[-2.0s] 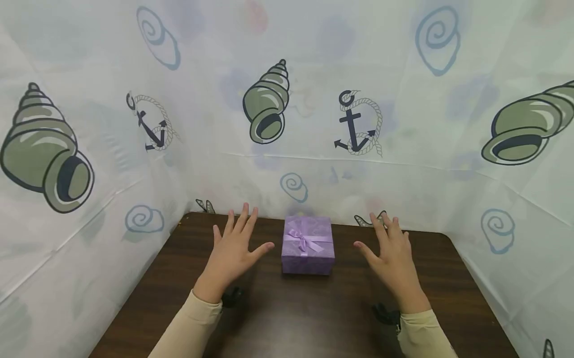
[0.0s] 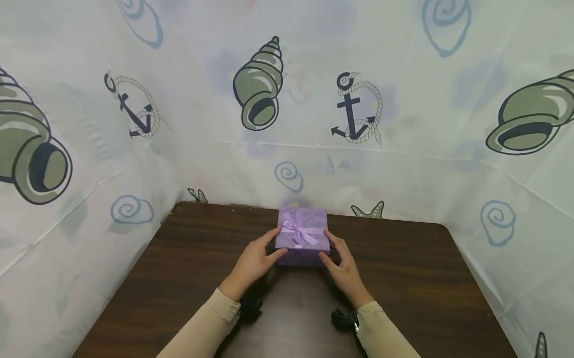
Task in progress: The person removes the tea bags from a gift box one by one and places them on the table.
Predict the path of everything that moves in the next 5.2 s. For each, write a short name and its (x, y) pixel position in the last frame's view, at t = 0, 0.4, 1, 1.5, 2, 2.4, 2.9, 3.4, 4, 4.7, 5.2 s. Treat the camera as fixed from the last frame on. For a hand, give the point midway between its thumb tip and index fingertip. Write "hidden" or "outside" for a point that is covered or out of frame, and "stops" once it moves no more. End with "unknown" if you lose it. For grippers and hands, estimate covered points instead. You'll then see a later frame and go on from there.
purple gift box lid with ribbon bow: (302, 230) (302, 229) (302, 229) (303, 226) (303, 224) (303, 222) (301, 221) (298, 220) (272, 219) (246, 215) (232, 226)
left hand: (278, 238) (277, 237) (277, 237) (278, 236) (278, 234) (277, 232) (274, 231) (266, 228) (241, 224) (215, 221) (203, 234)
right hand: (315, 242) (315, 242) (315, 242) (318, 240) (318, 239) (318, 239) (316, 240) (313, 242) (288, 247) (263, 245) (250, 256)

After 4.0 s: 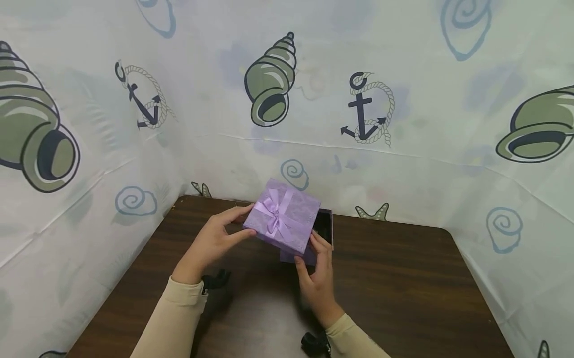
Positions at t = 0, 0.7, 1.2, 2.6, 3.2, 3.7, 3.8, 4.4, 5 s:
purple gift box lid with ribbon bow: (283, 217) (256, 212) (241, 222) (249, 235) stops
left hand: (248, 220) (223, 217) (209, 229) (230, 237) (237, 244) (250, 228) (253, 227) (277, 220) (292, 212)
right hand: (295, 245) (270, 243) (257, 253) (253, 262) (251, 264) (263, 262) (265, 260) (302, 228) (317, 217)

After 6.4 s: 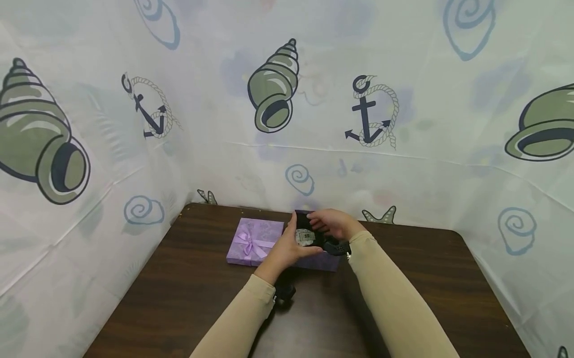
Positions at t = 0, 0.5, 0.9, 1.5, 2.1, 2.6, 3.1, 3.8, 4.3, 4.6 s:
white and black tea bag packet: (306, 237) (306, 237) (303, 238) (305, 235) (307, 231) (309, 223) (325, 213) (344, 229) (369, 235) (373, 238)
right hand: (301, 219) (300, 219) (298, 225) (298, 227) (301, 223) (308, 215) (328, 211) (347, 227) (368, 232) (369, 238)

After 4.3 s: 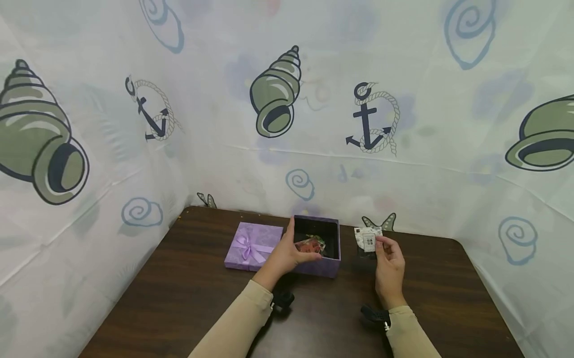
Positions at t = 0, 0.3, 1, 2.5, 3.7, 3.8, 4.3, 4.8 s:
right hand: (368, 238) (369, 244) (363, 247) (359, 251) (367, 241) (360, 239) (328, 228) (305, 225)

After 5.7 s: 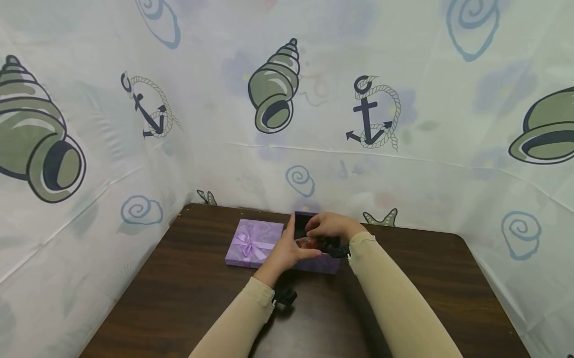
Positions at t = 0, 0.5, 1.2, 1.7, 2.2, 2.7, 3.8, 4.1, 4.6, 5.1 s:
orange and black tea bag packet: (308, 243) (307, 243) (307, 238) (309, 236) (309, 231) (312, 226) (347, 220) (362, 227) (387, 241) (400, 245)
right hand: (299, 233) (299, 238) (300, 233) (299, 224) (300, 221) (301, 218) (341, 217) (356, 223) (382, 236) (400, 243)

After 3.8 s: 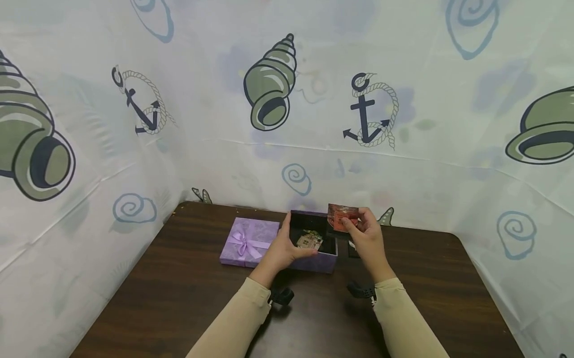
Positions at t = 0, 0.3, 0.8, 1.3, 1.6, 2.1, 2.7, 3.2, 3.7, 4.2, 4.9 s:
orange and black tea bag packet: (343, 220) (358, 226) (384, 240) (398, 245) (397, 247) stops
right hand: (337, 217) (352, 222) (379, 236) (396, 242) (394, 241) (388, 248) (385, 248) (384, 248) (396, 245) (394, 236) (337, 216)

